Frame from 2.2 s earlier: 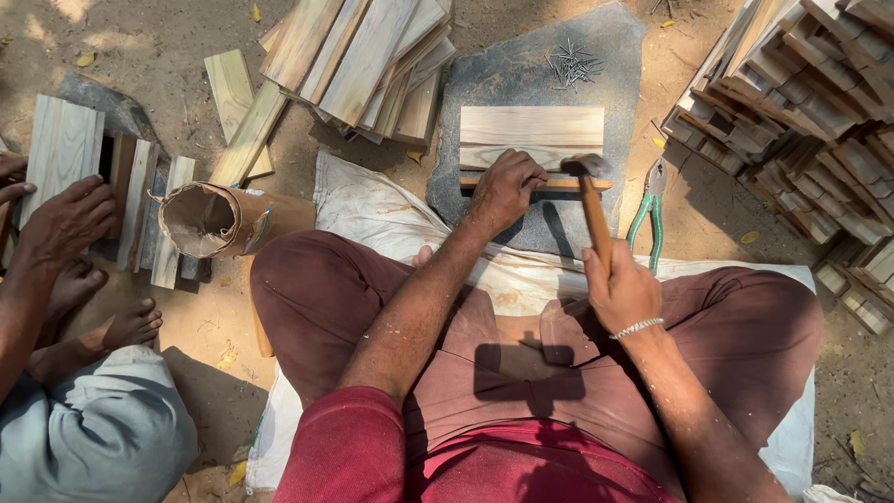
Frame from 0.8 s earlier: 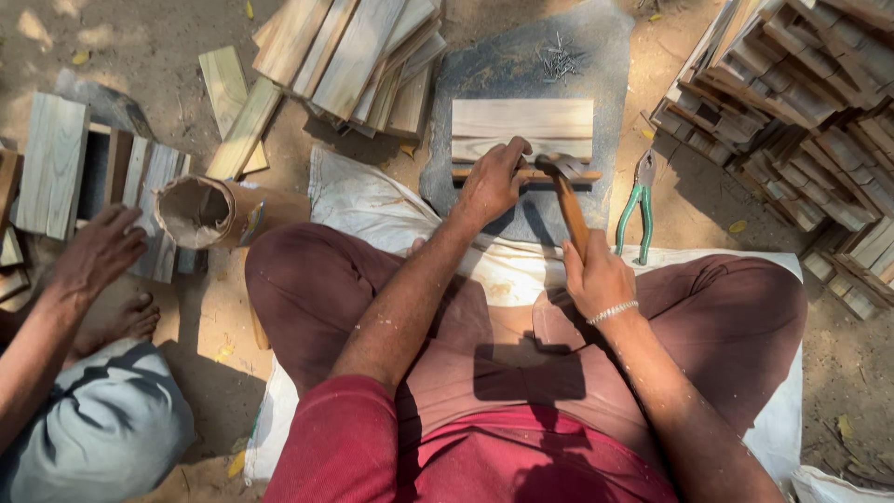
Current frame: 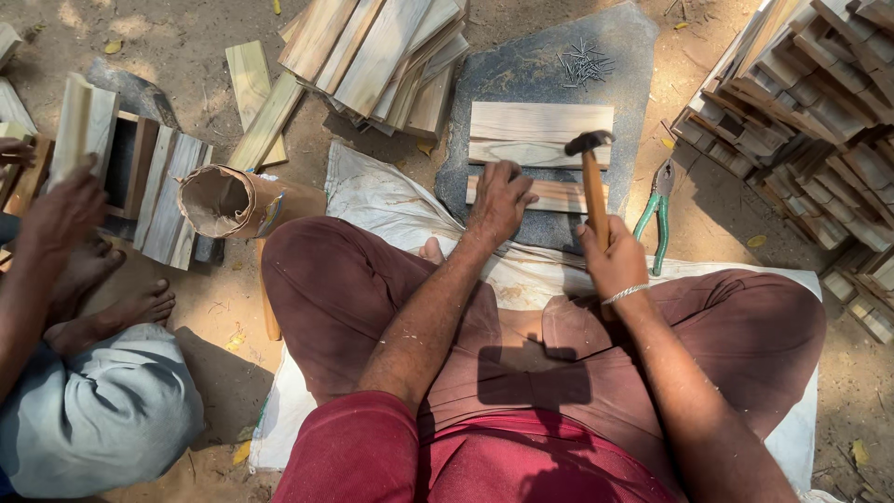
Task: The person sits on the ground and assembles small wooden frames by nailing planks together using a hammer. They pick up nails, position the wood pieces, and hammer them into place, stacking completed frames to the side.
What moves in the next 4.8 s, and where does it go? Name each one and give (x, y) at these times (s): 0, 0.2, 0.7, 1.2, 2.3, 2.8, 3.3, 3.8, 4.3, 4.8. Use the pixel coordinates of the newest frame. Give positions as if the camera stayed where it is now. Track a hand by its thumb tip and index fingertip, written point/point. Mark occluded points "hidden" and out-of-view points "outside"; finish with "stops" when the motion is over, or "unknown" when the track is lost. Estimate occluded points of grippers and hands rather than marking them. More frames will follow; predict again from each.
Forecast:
claw hammer with wooden handle: (594, 193) (614, 171) (603, 174) (604, 176) (623, 162) (693, 208) (748, 201) (610, 195) (664, 220) (601, 230)
orange-brown streaked plank: (542, 196) (540, 195) (538, 210) (535, 212) (538, 220) (554, 175) (556, 171) (554, 174) (554, 191) (549, 196)
pale plank with dark grey grain: (538, 154) (538, 157) (537, 176) (534, 179) (539, 187) (554, 164) (555, 162) (554, 164) (554, 172) (548, 189)
left hand: (536, 197)/(529, 182) (503, 177)/(485, 150) (498, 194)/(482, 171) (496, 196)/(467, 160) (520, 229)/(538, 188) (500, 168)/(509, 161) (502, 174)/(515, 161) (507, 170)/(516, 159) (507, 194)/(511, 170) (510, 198)/(516, 188)
right hand: (579, 230)/(590, 228) (590, 196)/(611, 170) (584, 209)/(609, 196) (582, 210)/(608, 199) (616, 192)/(629, 181) (658, 245)/(716, 207) (660, 226)/(724, 182) (609, 245)/(624, 186) (641, 243)/(691, 201) (597, 264)/(618, 214)

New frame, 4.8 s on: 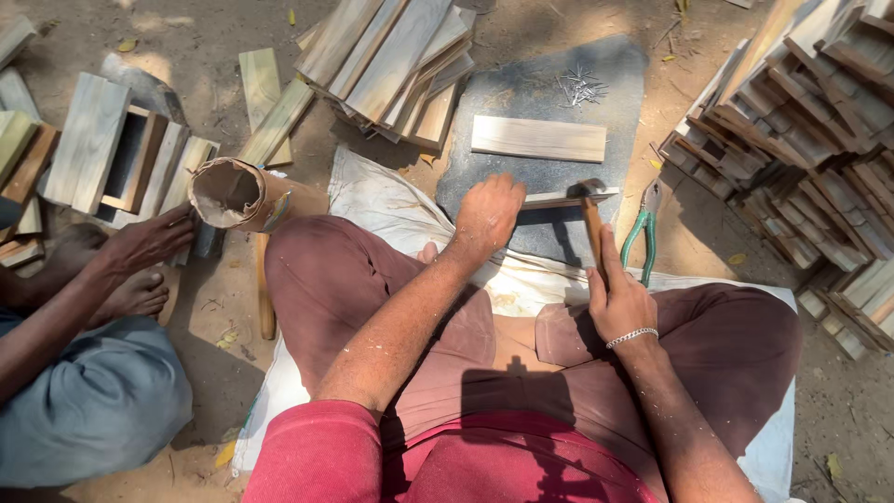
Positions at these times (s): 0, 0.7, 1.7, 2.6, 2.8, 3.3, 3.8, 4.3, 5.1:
claw hammer with wooden handle: (594, 238) (609, 222) (613, 225) (610, 225) (624, 231) (584, 226) (622, 230) (588, 223) (629, 241)
orange-brown streaked plank: (545, 204) (536, 188) (554, 196) stops
left hand: (508, 205)/(514, 195) (558, 65)/(561, 61) (548, 183)/(548, 180) (546, 188)/(549, 185) (543, 189)/(548, 186) (544, 187)/(546, 184) (538, 187)/(541, 185) (542, 186)/(543, 182) (544, 194)/(548, 167)
right hand: (589, 270)/(611, 222) (600, 259)/(627, 212) (600, 265)/(632, 216) (596, 262)/(629, 216) (607, 260)/(644, 215) (591, 276)/(605, 225) (603, 255)/(642, 210) (589, 264)/(606, 213) (610, 275)/(654, 243)

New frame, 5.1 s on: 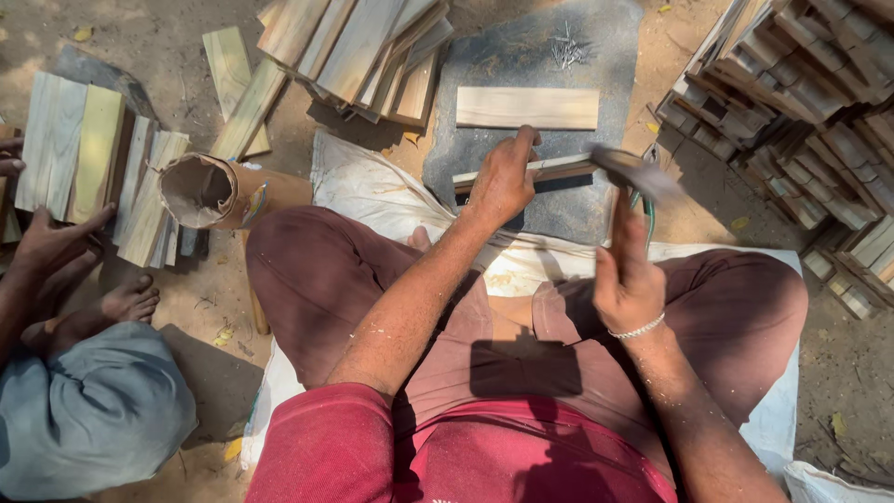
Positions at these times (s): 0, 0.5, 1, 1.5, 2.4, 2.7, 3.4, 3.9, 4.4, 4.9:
claw hammer with wooden handle: (622, 217) (602, 209) (553, 186) (568, 181) (608, 147) (608, 149) (601, 150) (665, 50) (606, 108) (688, 154)
orange-brown streaked plank: (539, 172) (539, 194) (528, 196) (531, 194) (524, 208) (526, 206) (530, 207) (531, 208) (530, 208) (554, 201)
pale plank with dark grey grain: (539, 165) (539, 179) (528, 168) (531, 167) (527, 179) (529, 179) (533, 181) (532, 181) (534, 182) (560, 177)
wide pale pinkish plank: (528, 108) (528, 108) (528, 108) (528, 108) (531, 140) (530, 141) (526, 140) (531, 143) (533, 144) (571, 143)
left hand: (534, 170)/(537, 142) (531, 171)/(533, 140) (527, 180)/(520, 164) (528, 178)/(521, 161) (485, 169)/(470, 144) (486, 167)/(469, 143) (516, 229)/(519, 162) (517, 224)/(522, 162) (517, 224)/(524, 159) (522, 164)/(484, 104)
right hand: (604, 252)/(647, 217) (584, 227)/(623, 190) (545, 203)/(567, 154) (557, 202)/(584, 156) (578, 178)/(602, 167) (580, 179)/(604, 166) (576, 178)/(598, 167) (637, 82)/(652, 70) (639, 135)/(639, 116) (643, 174)/(655, 169)

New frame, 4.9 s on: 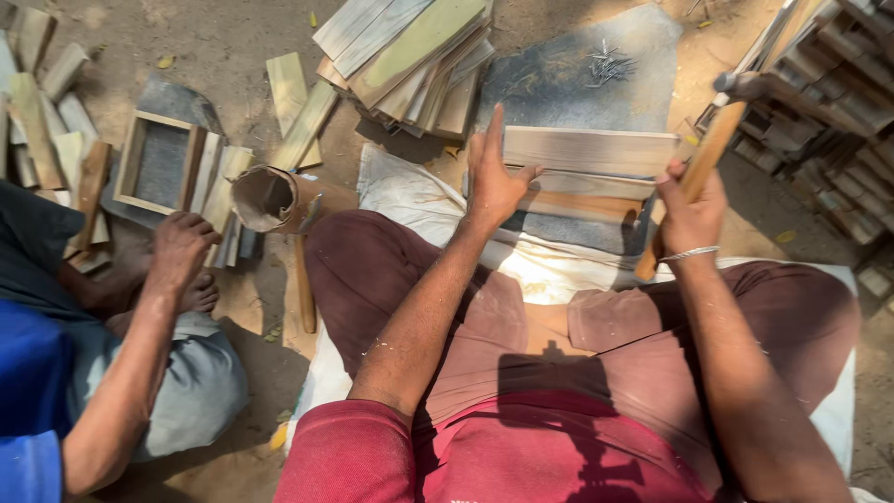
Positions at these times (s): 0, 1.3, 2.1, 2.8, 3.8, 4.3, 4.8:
claw hammer with wooden handle: (703, 161) (704, 232) (871, 278) (872, 270) (617, 222) (573, 324) (573, 324)
orange-brown streaked plank: (570, 207) (567, 199) (696, 192) (717, 194) (557, 201) (595, 177) (864, 331)
pale plank with dark grey grain: (576, 183) (570, 191) (715, 174) (728, 183) (559, 193) (569, 156) (830, 301)
wide pale pinkish plank: (587, 151) (576, 181) (724, 151) (732, 168) (562, 182) (540, 129) (789, 273)
left hand: (539, 171)/(503, 115) (508, 182)/(523, 174) (710, 158)/(715, 142) (718, 178)/(720, 160) (491, 202)/(498, 183) (527, 206)/(522, 201) (594, 313)/(599, 289)
right hand: (658, 180)/(669, 176) (660, 270)/(687, 273) (827, 307)/(807, 295) (825, 286)/(809, 282) (617, 263)/(638, 256) (585, 282)/(573, 284) (811, 365)/(864, 322)

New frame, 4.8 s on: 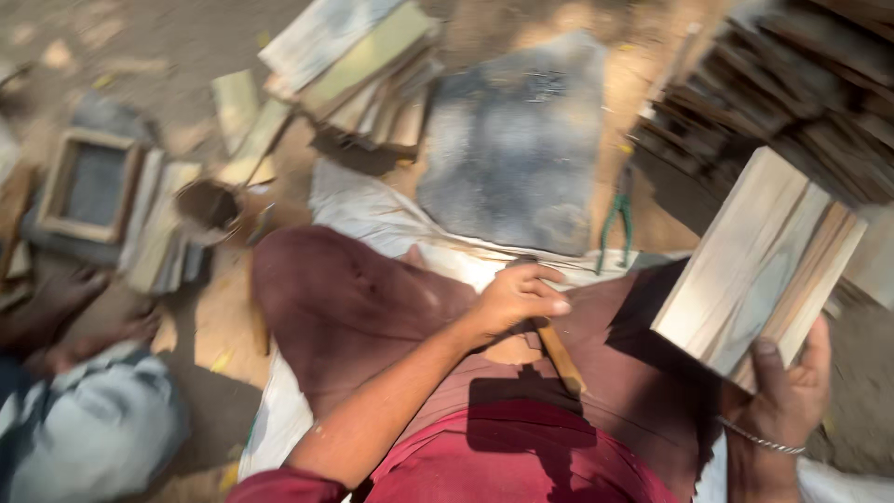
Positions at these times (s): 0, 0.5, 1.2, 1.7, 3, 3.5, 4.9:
claw hammer with wooden handle: (555, 349) (555, 349) (555, 349) (555, 349) (555, 349) (555, 349) (547, 313)
orange-brown streaked plank: (796, 296) outside hidden hidden hidden hidden hidden
pale plank with dark grey grain: (765, 272) outside hidden hidden hidden hidden hidden
wide pale pinkish plank: (726, 249) outside hidden hidden hidden hidden hidden
yellow-green plank: (369, 59) (369, 59) (369, 59) (349, 56) (506, 189) (512, 184) (516, 177)
grey plank with wavy grain: (342, 39) (342, 39) (342, 39) (320, 36) (505, 160) (506, 151) (506, 151)
light grey straight-grained plank: (313, 27) (313, 27) (313, 27) (295, 18) (503, 133) stops
left hand: (561, 307)/(564, 284) (541, 281)/(541, 262) (387, 126)/(330, 89) (349, 99)/(257, 58) (484, 207)/(448, 149) (461, 196)/(444, 166) (514, 88)/(520, 82)
right hand: (755, 332)/(796, 289) outside (713, 201)/(725, 188) (383, 15)/outside (525, 213)/(549, 146) (552, 191)/(584, 153) (533, 290)/(521, 247)

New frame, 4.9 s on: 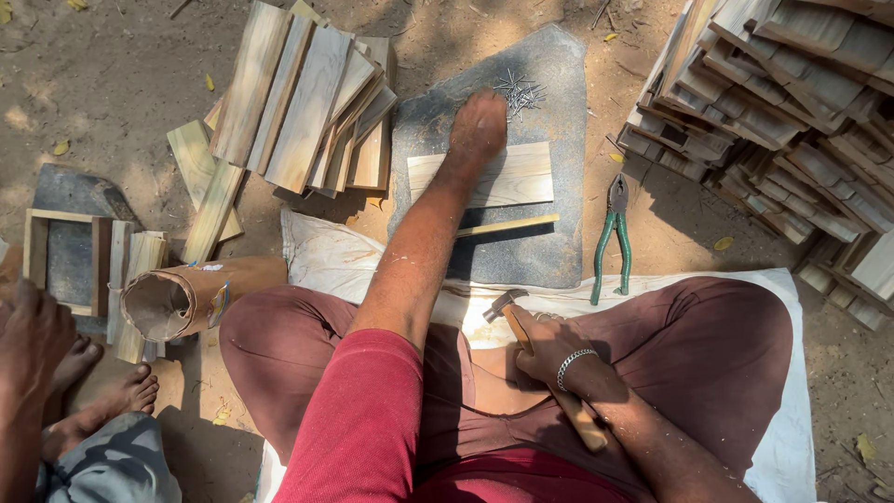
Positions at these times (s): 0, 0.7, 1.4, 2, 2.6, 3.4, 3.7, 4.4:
claw hammer with wooden handle: (545, 366) (573, 270) (567, 264) (536, 258) (550, 262) (538, 246) (544, 234) (551, 214)
yellow-green plank: (500, 225) (501, 225) (495, 221) (487, 223) (493, 227) (490, 226) (493, 246) (494, 240)
left hand: (493, 116)/(499, 109) (483, 222)/(483, 218) (482, 222)/(482, 221) (481, 226)/(479, 225) (481, 231)/(480, 228) (481, 238)/(476, 207) (484, 260)/(471, 231) (486, 269)/(477, 236)
right hand: (526, 352)/(511, 301) (556, 312)/(572, 299) (549, 304)/(564, 298) (536, 308)/(560, 306) (540, 309)/(559, 298) (535, 298)/(560, 297) (537, 291)/(550, 269) (533, 256)/(547, 250)

